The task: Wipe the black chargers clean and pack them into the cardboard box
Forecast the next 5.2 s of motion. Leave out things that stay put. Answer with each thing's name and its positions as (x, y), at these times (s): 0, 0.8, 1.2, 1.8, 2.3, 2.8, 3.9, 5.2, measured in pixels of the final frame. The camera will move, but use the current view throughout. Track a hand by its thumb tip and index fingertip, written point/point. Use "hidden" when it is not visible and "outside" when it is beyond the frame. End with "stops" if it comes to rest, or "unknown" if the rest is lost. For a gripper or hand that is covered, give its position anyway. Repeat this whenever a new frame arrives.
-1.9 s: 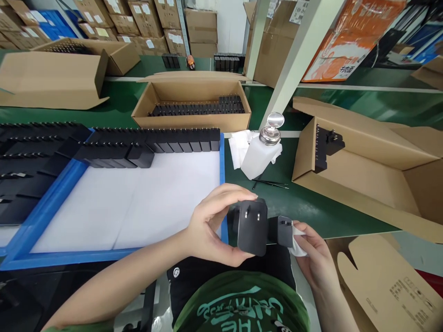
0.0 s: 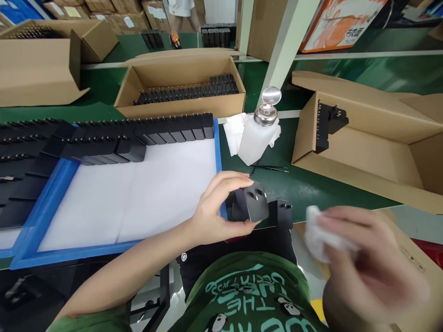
black charger: (254, 202) (240, 193) (252, 213) (253, 212) (253, 215) stops
white cleaning wipe: hidden (249, 212) (322, 202) (304, 200) (304, 200) (303, 200) (303, 200) (275, 243)
left hand: (257, 220)/(256, 184) (253, 208)/(246, 177) (256, 241)/(252, 187) (258, 241)/(254, 188) (258, 247)/(254, 191) (259, 243)/(256, 189) (259, 244)/(257, 191) (259, 241)/(257, 193)

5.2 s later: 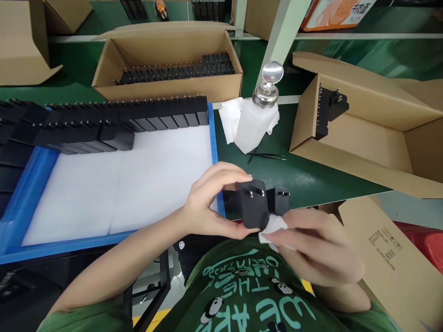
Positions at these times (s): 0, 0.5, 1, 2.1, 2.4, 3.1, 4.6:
black charger: (253, 204) (255, 206) (257, 217) (261, 219) (259, 211) (243, 184) (257, 214)
white cleaning wipe: (273, 230) (285, 220) (279, 215) (292, 203) (291, 228) (254, 200) (311, 207)
left hand: (257, 229)/(256, 180) (255, 233)/(260, 183) (258, 242)/(266, 193) (257, 253)/(269, 193) (257, 238)/(265, 185) (257, 203)/(249, 166) (257, 243)/(247, 198)
right hand: (284, 230)/(269, 230) (286, 219)/(284, 214) (289, 214)/(275, 219) (302, 202)/(286, 213) (298, 228)/(282, 223) (253, 217)/(241, 199) (315, 208)/(319, 197)

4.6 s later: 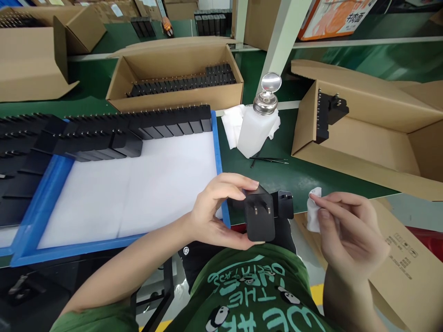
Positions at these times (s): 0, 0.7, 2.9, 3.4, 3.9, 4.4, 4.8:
white cleaning wipe: (314, 209) (310, 207) (301, 191) (303, 191) (285, 204) (285, 202) (282, 216)
black charger: hidden hidden (251, 200) (251, 200) (261, 200) (265, 207) (265, 206)
black charger: hidden hidden (233, 199) (233, 199) (245, 204) hidden hidden
right hand: (318, 210)/(320, 198) (313, 208)/(313, 195) (302, 197)/(307, 186) (309, 193)/(308, 183) (288, 206)/(285, 193) (297, 212)/(292, 196) (296, 224)/(288, 219)

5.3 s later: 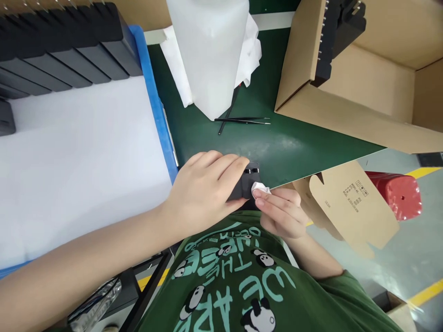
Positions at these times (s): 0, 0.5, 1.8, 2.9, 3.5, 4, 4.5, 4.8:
white cleaning wipe: (260, 190) (264, 192) (297, 181) (240, 181) (250, 196) (216, 184) (218, 190) (201, 202)
black charger: (237, 189) (235, 190) (228, 180) stops
left hand: (243, 189)/(244, 166) (240, 188)/(246, 164) (218, 205)/(210, 133) (226, 196)/(228, 156) (225, 195)/(229, 156) (222, 195)/(220, 153) (218, 199)/(215, 149) (196, 185)/(213, 146)
right hand: (262, 203)/(253, 204) (274, 201)/(275, 197) (307, 180)/(329, 165) (255, 201)/(239, 171) (271, 210)/(247, 188) (236, 207)/(214, 186) (241, 217)/(217, 194) (210, 233)/(187, 213)

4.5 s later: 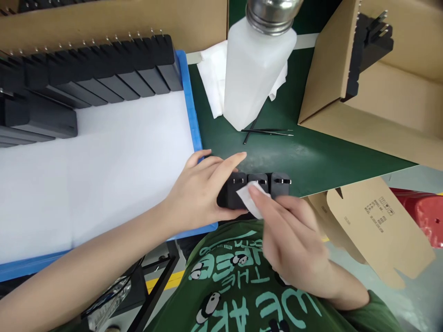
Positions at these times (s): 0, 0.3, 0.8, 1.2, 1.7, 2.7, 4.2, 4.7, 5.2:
white cleaning wipe: (251, 197) (231, 207) (296, 199) (247, 196) (336, 175) (296, 150) hidden hidden (233, 170)
left hand: (244, 205)/(246, 158) (224, 191)/(244, 155) (242, 214)/(241, 152) (235, 198)/(239, 156) (240, 221)/(239, 149) (244, 226)/(252, 221) (224, 215)/(232, 220) (251, 241)/(270, 230) (246, 220)/(269, 205)
right hand: (271, 225)/(254, 201) (239, 238)/(220, 217) (311, 212)/(305, 196) (247, 219)/(227, 196) (352, 186)/(353, 161) (308, 133)/(302, 124) unknown

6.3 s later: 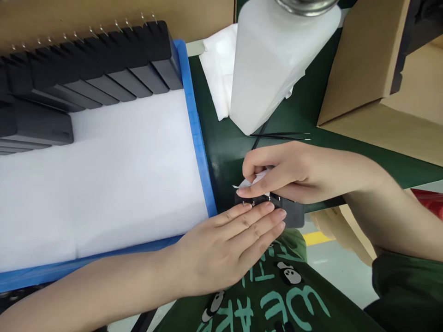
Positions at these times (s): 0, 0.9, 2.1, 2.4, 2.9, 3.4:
white cleaning wipe: (253, 182) (257, 183) (250, 183) (263, 184) (284, 168) (284, 168)
black charger: (271, 200) (271, 200) (271, 200) (271, 200) (271, 200) (268, 210)
black charger: (246, 200) (246, 200) (246, 200) (246, 200) (246, 200) (244, 209)
left hand: (257, 248)/(282, 225) (259, 255)/(282, 224) (256, 259)/(279, 225) (256, 263)/(281, 224) (194, 202)/(208, 179) (193, 203)/(204, 182)
right hand: (266, 187)/(254, 203) (282, 182)/(263, 196) (272, 183)/(255, 203) (279, 182)/(261, 205) (277, 245)/(279, 190) (257, 253)/(267, 191)

